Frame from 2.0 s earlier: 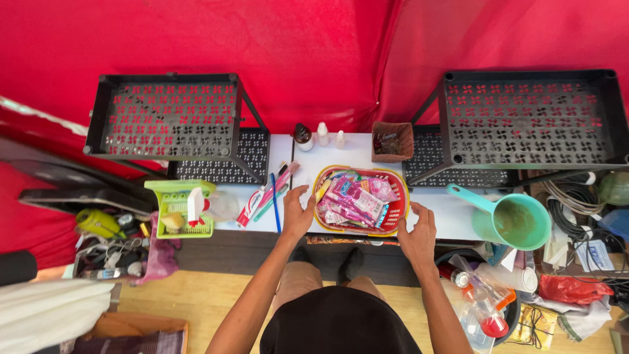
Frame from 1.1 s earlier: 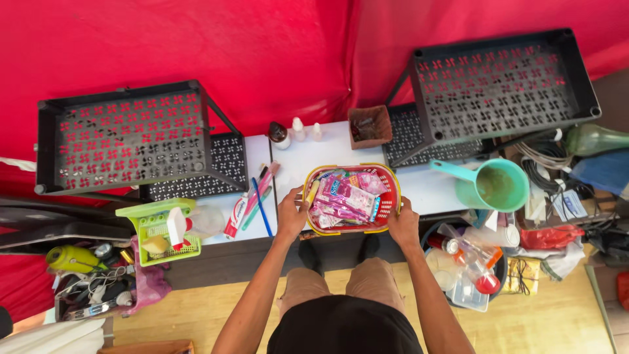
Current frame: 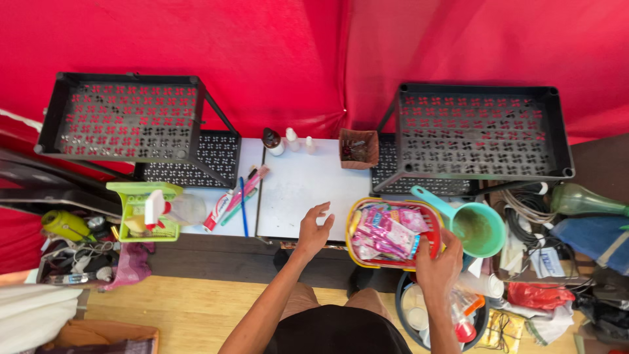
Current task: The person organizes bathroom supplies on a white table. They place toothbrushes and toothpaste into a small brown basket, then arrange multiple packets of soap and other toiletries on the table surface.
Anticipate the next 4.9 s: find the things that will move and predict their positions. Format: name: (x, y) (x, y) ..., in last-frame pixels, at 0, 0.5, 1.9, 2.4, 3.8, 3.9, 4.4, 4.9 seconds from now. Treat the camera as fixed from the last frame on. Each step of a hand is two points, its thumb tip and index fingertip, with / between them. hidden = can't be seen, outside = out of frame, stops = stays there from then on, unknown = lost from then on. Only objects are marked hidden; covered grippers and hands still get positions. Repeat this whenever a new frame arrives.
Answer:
small brown slotted basket: (359, 148) (359, 148) (295, 186) (280, 189) stops
blue toothbrush: (244, 206) (244, 206) (244, 206) (244, 206) (257, 203) (258, 207) (307, 208) (306, 191)
red and white toothpaste tube: (218, 210) (218, 210) (218, 210) (218, 210) (237, 199) (240, 199) (232, 188) (223, 185)
left hand: (332, 217)/(328, 203) (320, 169)/(320, 159) (281, 194)/(278, 183) (257, 214)/(257, 205) (240, 209)/(239, 201) (241, 207)/(241, 198) (233, 208)/(233, 196) (233, 192)/(228, 184)
right hand: (425, 240)/(445, 232) (343, 179)/(380, 173) (291, 211)/(310, 171) (274, 222)/(285, 174) (243, 214)/(250, 215) (241, 220)/(249, 219) (285, 206)/(293, 204) (289, 192)/(298, 188)

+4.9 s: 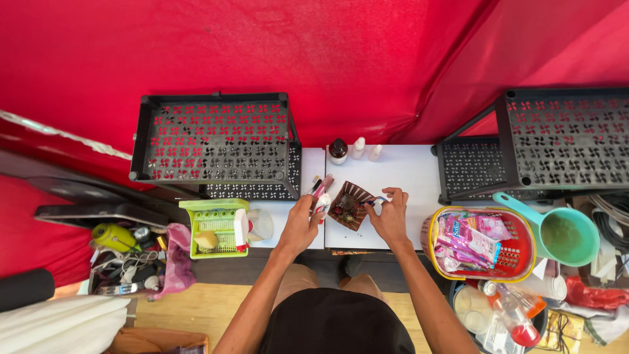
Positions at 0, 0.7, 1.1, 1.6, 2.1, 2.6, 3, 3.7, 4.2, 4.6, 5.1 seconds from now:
small brown slotted basket: (351, 206) (351, 206) (351, 206) (351, 206) (351, 206) (355, 203) (386, 205) (403, 195) (398, 195) (412, 200) (403, 194)
blue toothbrush: (371, 204) (374, 196) (377, 193) (377, 193) (377, 193) (377, 193) (377, 193) (377, 193) (397, 177) (410, 181) (415, 179)
red and white toothpaste tube: (320, 206) (331, 194) (345, 194) (349, 205) (341, 218) (410, 198) stops
left hand: (322, 212)/(316, 203) (331, 201)/(329, 174) (343, 201)/(342, 191) (333, 198)/(335, 186) (324, 210)/(327, 203) (333, 207)/(335, 201) (366, 208)/(366, 202) (384, 205)/(381, 198) (335, 214)/(335, 207) (393, 207)/(388, 193) (385, 200)/(384, 186)
right hand: (367, 207)/(374, 203) (374, 198)/(379, 201) (356, 214)/(368, 207) (350, 211)/(354, 203) (337, 231)/(338, 216) (376, 211)/(384, 207) (401, 202)/(403, 206) (412, 186)/(421, 193) (398, 181)/(406, 177) (410, 183)/(415, 177) (414, 181)/(420, 173)

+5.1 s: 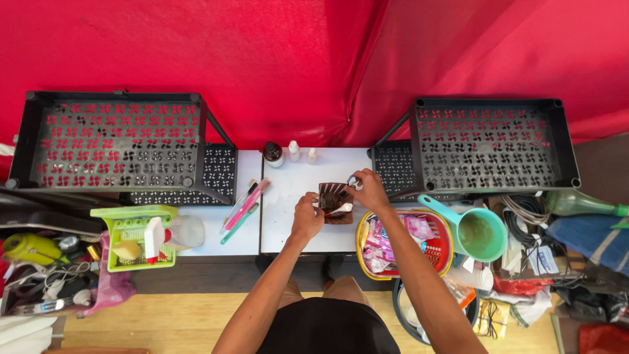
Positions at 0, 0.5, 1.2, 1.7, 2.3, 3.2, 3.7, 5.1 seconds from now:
green toothbrush: (239, 224) (239, 224) (239, 224) (247, 214) (284, 218) (350, 199) (353, 197) (355, 202)
bright pink toothbrush with head cap: (247, 205) (247, 205) (260, 198) (259, 198) (255, 199) (317, 169) (320, 181) (341, 177)
left hand: (318, 209)/(317, 195) (290, 213)/(282, 204) (245, 219)/(243, 213) (248, 221)/(247, 211) (251, 227)/(250, 223) (323, 185)/(321, 181) (322, 189)/(320, 187) (342, 186)/(337, 166)
right hand: (346, 189)/(351, 181) (358, 194)/(370, 174) (248, 225)/(254, 229) (253, 222)/(258, 229) (293, 214)/(295, 218) (350, 197)/(355, 194) (351, 198)/(357, 198) (352, 203)/(363, 206)

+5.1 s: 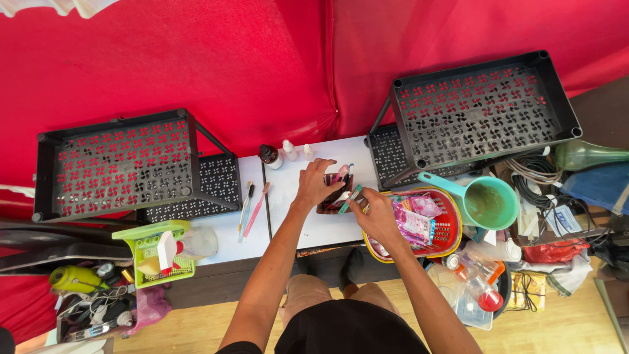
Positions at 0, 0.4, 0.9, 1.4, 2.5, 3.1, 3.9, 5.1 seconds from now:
green toothbrush: (350, 200) (355, 199) (329, 181) (330, 176) (323, 179) stops
bright pink toothbrush with head cap: (339, 176) (324, 175) (314, 177) stops
slim light pink toothbrush: (257, 209) (257, 209) (257, 209) (257, 209) (257, 209) (257, 209) (262, 208) (316, 225)
toothbrush with black head: (246, 207) (246, 207) (246, 207) (246, 207) (246, 207) (246, 207) (240, 213) (250, 223)
left hand: (341, 185)/(333, 166) (331, 176)/(330, 167) (318, 179)/(318, 166) (312, 183)/(314, 166) (296, 189)/(293, 169) (242, 236)/(242, 232) (250, 225)/(249, 216) (254, 233)/(251, 229)
right hand: (350, 201)/(362, 202) (353, 201)/(363, 202) (330, 183)/(331, 175) (333, 180)/(331, 175) (327, 188)/(334, 181) (260, 231)/(265, 230) (260, 207)/(272, 205) (312, 225)/(314, 223)

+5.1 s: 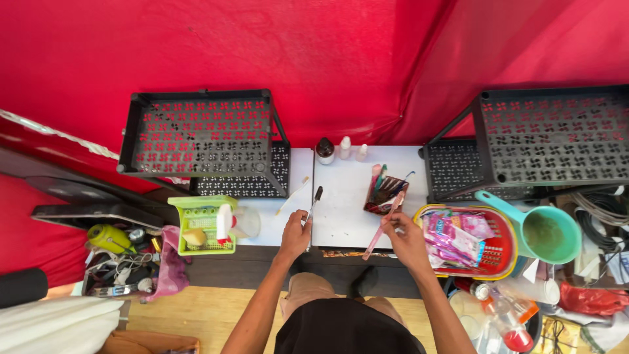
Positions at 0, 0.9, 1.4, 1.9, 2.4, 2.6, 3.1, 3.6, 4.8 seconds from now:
slim light pink toothbrush: (386, 221) (403, 178) (398, 180) (398, 174) stops
toothbrush with black head: (312, 208) (351, 184) (355, 178) (371, 175) (378, 185) (380, 190) (382, 184) stops
left hand: (310, 220)/(307, 216) (351, 195)/(350, 190) (354, 190)/(353, 186) (376, 184)/(370, 181) (382, 187)/(377, 184) (384, 191)/(379, 187) (385, 189)/(378, 181) (384, 184)/(379, 178) (288, 234)/(287, 231)
right hand: (382, 221)/(382, 220) (397, 173)/(400, 176) (394, 175)/(400, 174) (397, 190)/(399, 188) (420, 213)/(421, 209) (425, 212)/(426, 208) (429, 213)/(429, 209) (432, 216)/(432, 211) (303, 187)/(310, 196)

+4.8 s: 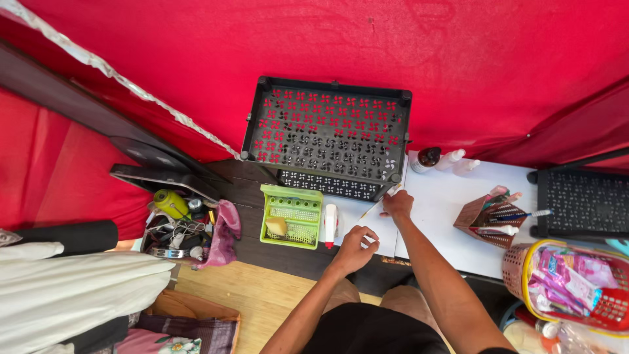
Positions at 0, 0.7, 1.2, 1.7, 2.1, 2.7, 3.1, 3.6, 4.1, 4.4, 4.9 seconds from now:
small brown slotted basket: (490, 221) (490, 221) (490, 221) (490, 221) (490, 221) (490, 221) (490, 221) (490, 217) (480, 213) (475, 210) (485, 215)
white and yellow toothbrush: (380, 202) (457, 237) (476, 204) (471, 205) (473, 218) (468, 221) (462, 222) stops
left hand: (377, 244)/(375, 241) (456, 255)/(450, 250) (498, 213)/(489, 209) (492, 213)/(485, 210) (495, 218)/(488, 211) (495, 225)/(478, 209) (492, 242)/(463, 209) (433, 211)/(443, 205) (446, 206)/(459, 215) (441, 198)/(448, 201) (459, 202)/(466, 204)
right hand: (384, 192)/(389, 203) (466, 242)/(466, 241) (564, 300)/(563, 294) (571, 294)/(569, 288) (569, 272)/(566, 266) (547, 260)/(545, 253) (523, 259)/(545, 234) (502, 246)/(515, 220) (498, 228)/(495, 216) (492, 222)/(491, 212) (507, 228)/(503, 216)

